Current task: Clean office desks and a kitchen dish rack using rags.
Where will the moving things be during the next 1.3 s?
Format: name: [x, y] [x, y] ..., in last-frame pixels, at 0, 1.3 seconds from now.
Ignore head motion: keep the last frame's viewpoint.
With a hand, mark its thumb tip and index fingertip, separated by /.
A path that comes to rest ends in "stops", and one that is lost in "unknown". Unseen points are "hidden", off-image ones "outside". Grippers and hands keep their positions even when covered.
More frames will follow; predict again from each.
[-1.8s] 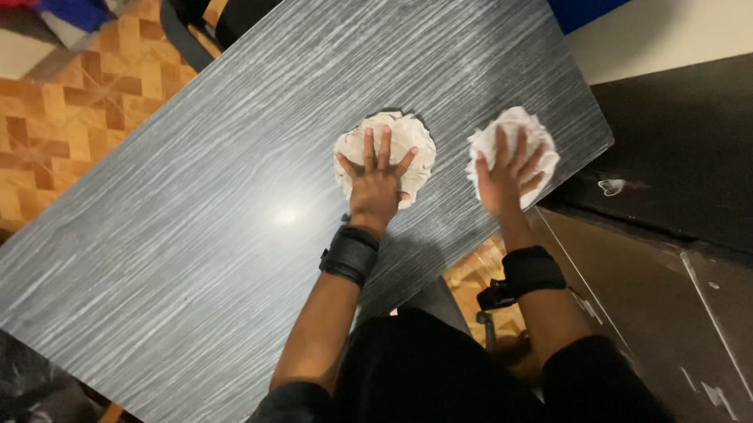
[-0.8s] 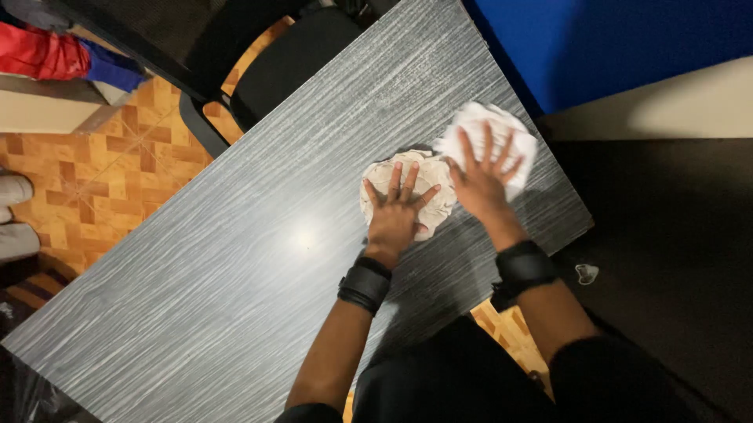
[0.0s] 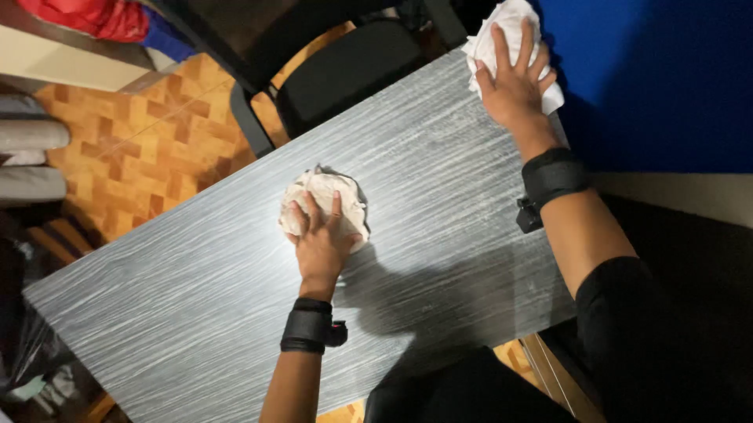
white round rag: [512, 59] [409, 305]
stained beige round rag: [325, 211] [348, 317]
left hand: [358, 241]/[338, 194] [355, 344]/[371, 314]
right hand: [477, 68]/[495, 28] [381, 316]/[375, 292]

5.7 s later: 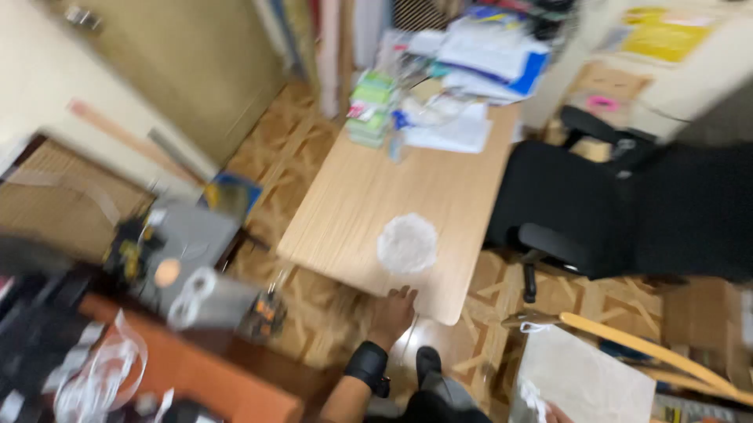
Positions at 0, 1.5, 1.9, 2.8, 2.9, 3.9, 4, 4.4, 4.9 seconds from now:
white round rag: [533, 402] outside outside outside outside outside outside outside outside
left hand: [408, 306]/[415, 290] outside outside outside outside outside outside outside outside
right hand: [542, 395]/[532, 386] outside outside outside/[255, 421] outside outside outside outside outside

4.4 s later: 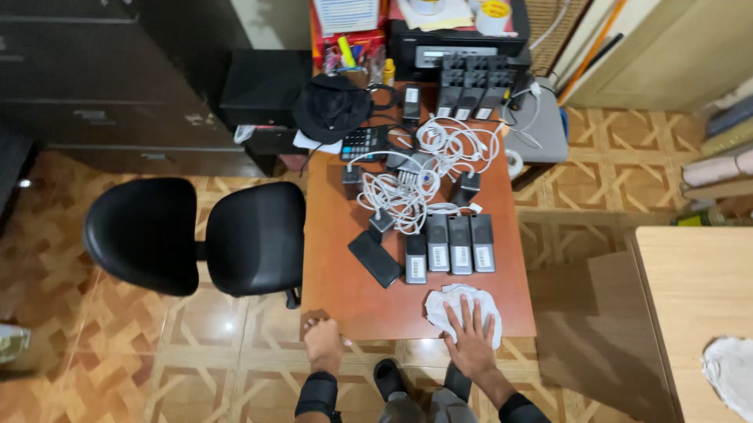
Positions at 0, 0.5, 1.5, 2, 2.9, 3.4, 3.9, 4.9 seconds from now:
white round rag: [464, 315] [379, 317] [510, 331] [659, 386] outside outside outside outside
stained beige round rag: [732, 375] [732, 375] [732, 375] [732, 375] [732, 375] [731, 370] [726, 372] [687, 397]
left hand: [347, 340]/[331, 330] [346, 343]/[331, 328] [344, 336]/[337, 329] [498, 339]/[490, 332] [730, 397]/[739, 396] outside outside outside/[727, 398]
right hand: [445, 336]/[447, 303] [371, 345]/[359, 315] [503, 350]/[497, 324] [679, 410]/[682, 391] outside outside outside outside

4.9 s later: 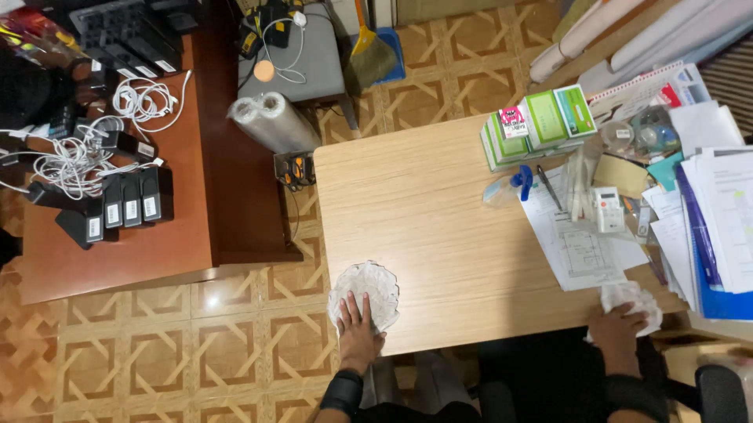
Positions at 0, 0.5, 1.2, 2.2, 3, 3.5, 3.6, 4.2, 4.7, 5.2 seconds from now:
white round rag: [627, 309] [520, 309] [505, 293] [484, 274] [464, 271] [448, 275] [460, 281] hidden hidden hidden
stained beige round rag: [364, 297] [370, 293] [369, 295] [369, 295] [362, 282] [363, 283] [362, 284] [359, 284] [365, 286] [367, 287]
left hand: [385, 334]/[362, 293] [389, 331]/[367, 290] [389, 331]/[366, 290] [389, 330]/[368, 290] [377, 317]/[361, 276] [376, 317]/[362, 279] [371, 311]/[360, 278] [371, 317]/[359, 280] [375, 315]/[361, 280] [377, 324]/[366, 284]
right hand: [595, 314]/[616, 300] [489, 320]/[506, 300] [489, 307]/[492, 280] [464, 291]/[465, 264] [450, 289]/[448, 261] [435, 293]/[436, 265] [444, 296]/[447, 267] unknown

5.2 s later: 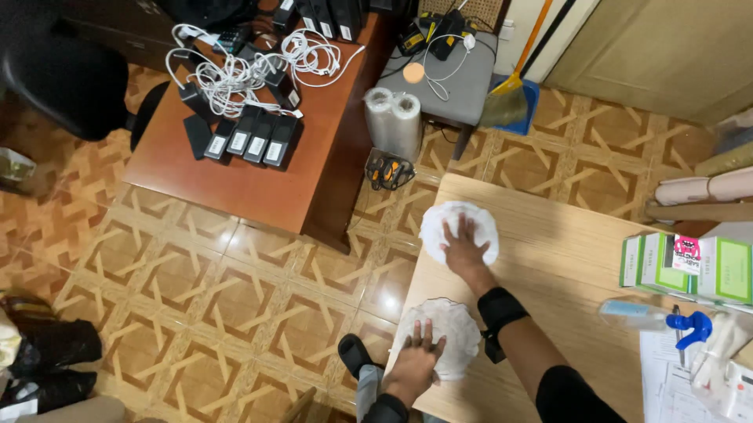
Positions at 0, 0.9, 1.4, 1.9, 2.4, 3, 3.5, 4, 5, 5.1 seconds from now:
white round rag: hidden [409, 272] [276, 215] [143, 206] [45, 179] outside outside outside outside outside
stained beige round rag: [439, 338] [435, 354] hidden hidden hidden hidden hidden hidden hidden hidden
left hand: [433, 383]/[440, 336] outside outside outside outside outside outside outside outside outside

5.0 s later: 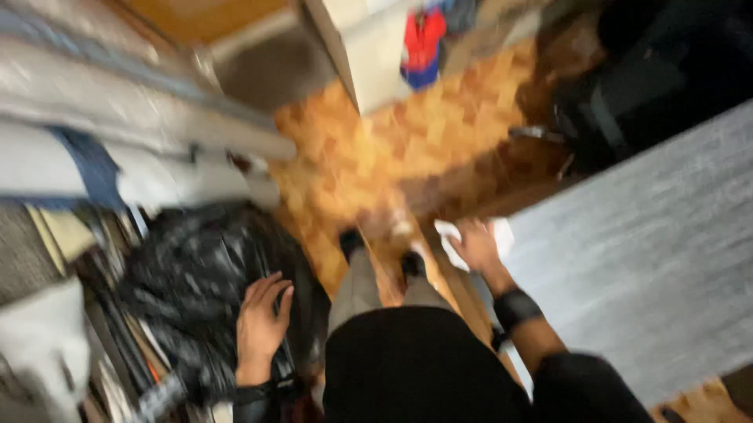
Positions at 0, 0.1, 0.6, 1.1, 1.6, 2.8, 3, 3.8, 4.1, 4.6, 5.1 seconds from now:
white round rag: [474, 242] [478, 237] [525, 179] outside outside outside outside outside outside outside outside
left hand: [289, 287]/[285, 280] [275, 257]/[272, 249] [303, 105]/[303, 92] outside outside [371, 7]/outside outside outside outside outside outside
right hand: [449, 238]/[456, 229] [456, 231]/[466, 225] [538, 164]/[531, 166] outside outside outside outside outside outside outside outside

